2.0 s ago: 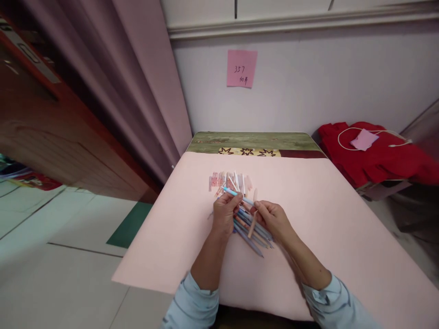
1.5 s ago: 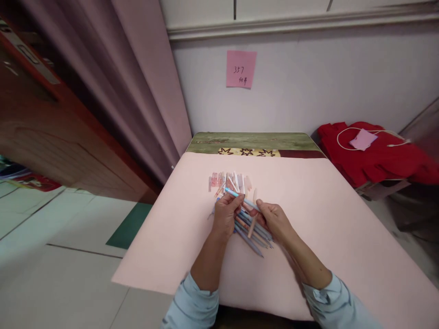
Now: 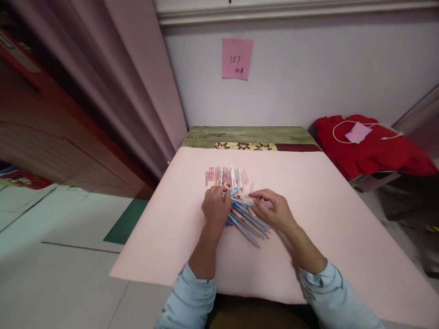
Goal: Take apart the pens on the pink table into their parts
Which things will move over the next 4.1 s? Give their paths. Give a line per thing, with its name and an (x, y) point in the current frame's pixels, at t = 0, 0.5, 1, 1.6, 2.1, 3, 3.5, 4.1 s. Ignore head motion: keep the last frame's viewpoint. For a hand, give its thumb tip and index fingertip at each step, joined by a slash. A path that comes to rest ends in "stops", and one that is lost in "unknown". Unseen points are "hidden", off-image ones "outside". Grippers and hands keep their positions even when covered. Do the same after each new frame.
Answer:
peach pen: (251, 212) (253, 204) (254, 204) (252, 203) (241, 199) (239, 195) stops
left hand: (227, 192)/(229, 193) (224, 189)/(226, 191) (224, 190)/(227, 191) (228, 186)/(226, 184) (237, 190)/(238, 188) stops
right hand: (257, 203)/(249, 197) (265, 209)/(254, 203) (262, 209)/(261, 207) (262, 210)/(264, 206) (245, 200)/(239, 212) (247, 196)/(246, 211) (247, 198)/(248, 207) (247, 202)/(251, 204)

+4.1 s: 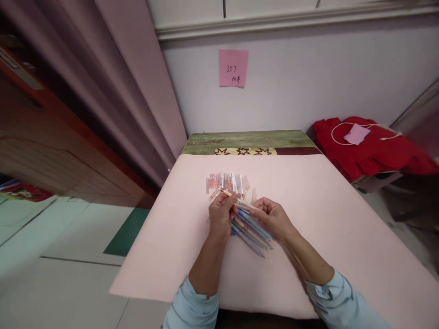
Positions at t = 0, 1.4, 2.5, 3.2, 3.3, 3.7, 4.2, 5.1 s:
peach pen: (241, 202) (264, 199) (244, 200) (244, 200) (244, 200) hidden hidden hidden
pale blue pen with blue grip: hidden hidden (248, 215) (246, 218) (246, 219) (240, 203) stops
left hand: (239, 195)/(237, 196) (232, 198)/(227, 188) (225, 196)/(224, 192) (220, 195)/(220, 193) (221, 195)/(221, 192) (240, 200)/(242, 194) (241, 199)/(240, 201) (237, 196)/(236, 199)
right hand: (250, 210)/(255, 212) (265, 200)/(266, 201) (286, 208)/(288, 212) (256, 228)/(261, 230) (260, 227)/(262, 230) (246, 207)/(246, 213) (243, 213)/(242, 222) (246, 208)/(248, 218)

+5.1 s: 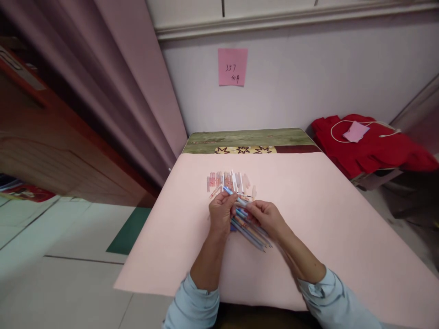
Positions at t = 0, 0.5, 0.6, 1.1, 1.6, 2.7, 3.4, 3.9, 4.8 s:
pale blue pen with blue grip: (239, 199) (239, 199) (240, 200) (256, 203) (276, 191) (247, 205) hidden hidden hidden
periwinkle blue pen: hidden hidden hidden hidden (255, 222) (255, 223) (250, 196) (244, 199) (244, 200)
left hand: (237, 193)/(237, 196) (236, 192)/(236, 195) (234, 192)/(234, 194) (234, 196)/(233, 197) (232, 196)/(229, 190) (228, 195)/(229, 193) (233, 190)/(237, 189) (245, 198)/(243, 190) (245, 197)/(225, 180)
right hand: (246, 205)/(248, 215) (247, 205)/(248, 216) (246, 209)/(250, 213) (252, 206)/(255, 205) (275, 193)/(274, 189) (270, 231)/(271, 233) (264, 204)/(259, 205) (253, 203)/(250, 217) (250, 213)/(255, 215)

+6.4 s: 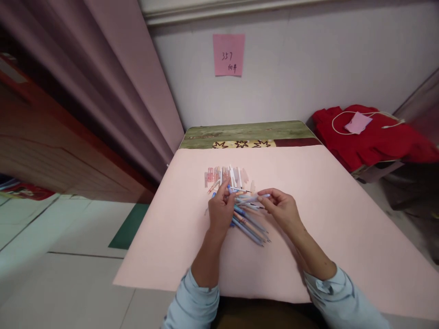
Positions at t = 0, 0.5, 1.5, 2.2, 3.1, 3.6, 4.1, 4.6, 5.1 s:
periwinkle blue pen: (254, 198) (271, 190) (305, 226) (282, 213) hidden hidden hidden hidden hidden
peach pen with orange grip: hidden hidden hidden (251, 226) (247, 223) (247, 197) (240, 198) stops
left hand: (236, 194)/(231, 180) (233, 195)/(231, 182) (227, 189)/(227, 183) (206, 189)/(206, 185) (206, 188)/(212, 184) (219, 188)/(218, 180) (237, 194)/(236, 189) (236, 190)/(228, 181) (237, 191)/(222, 176)
right hand: (259, 197)/(259, 196) (277, 191)/(276, 188) (302, 225)/(317, 235) (287, 221)/(290, 224) (253, 229)/(259, 231) (252, 207)/(255, 210) (245, 198)/(240, 214) (247, 195)/(240, 212) (247, 196)/(244, 211)

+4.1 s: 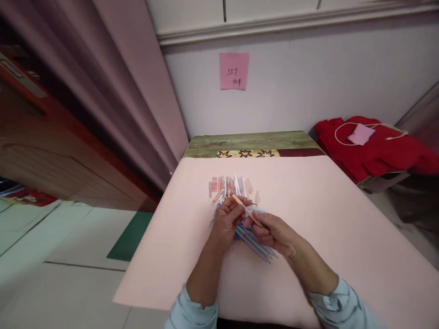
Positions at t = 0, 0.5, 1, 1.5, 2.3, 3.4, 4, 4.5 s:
peach pen with orange grip: (247, 210) (248, 211) (248, 211) (249, 212) (260, 209) (248, 207) (250, 208) hidden
light blue pen with turquoise grip: hidden hidden hidden hidden hidden (252, 232) (252, 228) (252, 203)
left hand: (245, 206)/(243, 200) (243, 202)/(235, 192) (244, 203)/(228, 187) (245, 203)/(226, 186) (236, 205)/(229, 188) (216, 201)/(217, 192) (218, 201)/(219, 195) (234, 200)/(239, 199)
right hand: (253, 210)/(248, 227) (255, 207)/(247, 225) (255, 209)/(252, 224) (255, 209)/(251, 227) (263, 212)/(260, 210) (254, 217)/(252, 214) (267, 236)/(266, 239) (265, 207)/(265, 212)

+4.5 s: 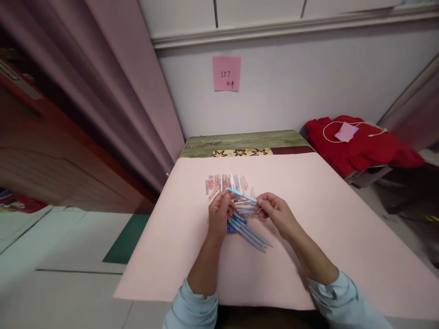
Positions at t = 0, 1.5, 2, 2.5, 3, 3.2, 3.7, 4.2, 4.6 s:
light blue pen with turquoise grip: (246, 196) (239, 203) (237, 204) (255, 201) (264, 197) (275, 194) (271, 196) (248, 203) (249, 203)
blue pen: hidden hidden hidden hidden hidden (251, 240) (251, 240) (251, 240) (245, 230)
left hand: (229, 195)/(233, 194) (239, 198)/(221, 183) (235, 197)/(219, 184) (233, 196)/(218, 183) (234, 200)/(232, 192) (233, 200)/(231, 191) (228, 199)/(230, 194) (217, 199)/(211, 189) (215, 198)/(212, 190)
right hand: (257, 199)/(258, 204) (245, 214)/(250, 217) (246, 215)/(249, 217) (256, 204)/(258, 203) (265, 200)/(265, 196) (275, 197)/(277, 193) (271, 198)/(272, 197) (253, 207)/(249, 201) (256, 237)/(263, 235)

